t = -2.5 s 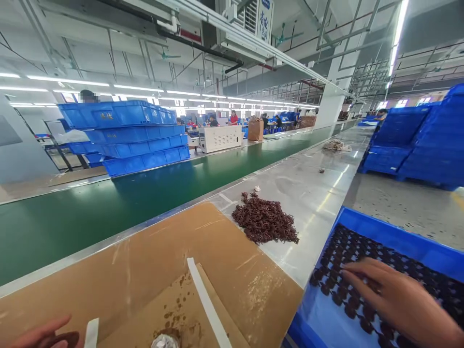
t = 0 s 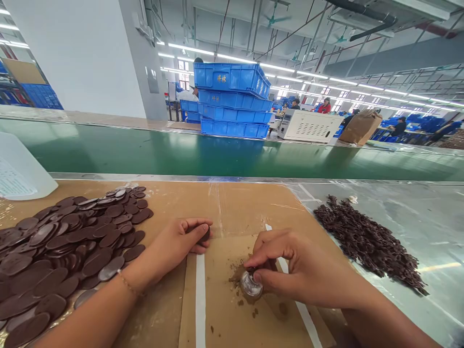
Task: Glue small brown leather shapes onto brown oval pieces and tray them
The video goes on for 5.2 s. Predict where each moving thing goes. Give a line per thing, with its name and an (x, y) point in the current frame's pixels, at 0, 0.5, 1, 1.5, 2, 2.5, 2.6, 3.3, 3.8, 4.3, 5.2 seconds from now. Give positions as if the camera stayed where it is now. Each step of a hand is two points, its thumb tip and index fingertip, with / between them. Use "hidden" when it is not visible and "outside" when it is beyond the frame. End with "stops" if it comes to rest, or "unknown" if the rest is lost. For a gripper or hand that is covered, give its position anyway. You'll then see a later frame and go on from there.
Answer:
brown oval piece: (205, 234) (206, 234) (208, 227) (229, 236) (229, 239) (228, 239) (228, 239) (227, 243) (224, 247) (219, 257) (219, 257)
small brown leather shape: (251, 272) (251, 272) (251, 258) (243, 221) (243, 229) (236, 238) (236, 238) (231, 244) (231, 246) (227, 249) (227, 250)
left hand: (213, 223)/(214, 224) (214, 225)/(214, 224) (221, 227)/(219, 218) (236, 251)/(230, 222) (239, 254)/(229, 224) (240, 255)/(228, 226) (239, 255)/(228, 226) (238, 257)/(229, 230) (231, 251)/(225, 233) (233, 253)/(219, 242) (235, 251)/(222, 242)
right hand: (261, 276)/(246, 276) (262, 277)/(247, 277) (258, 256)/(250, 254) (244, 219)/(242, 214) (246, 227)/(243, 222) (243, 238)/(237, 237) (244, 240)/(237, 240) (240, 245)/(231, 249) (235, 246)/(230, 249) (230, 250)/(229, 255) (229, 250)/(231, 256)

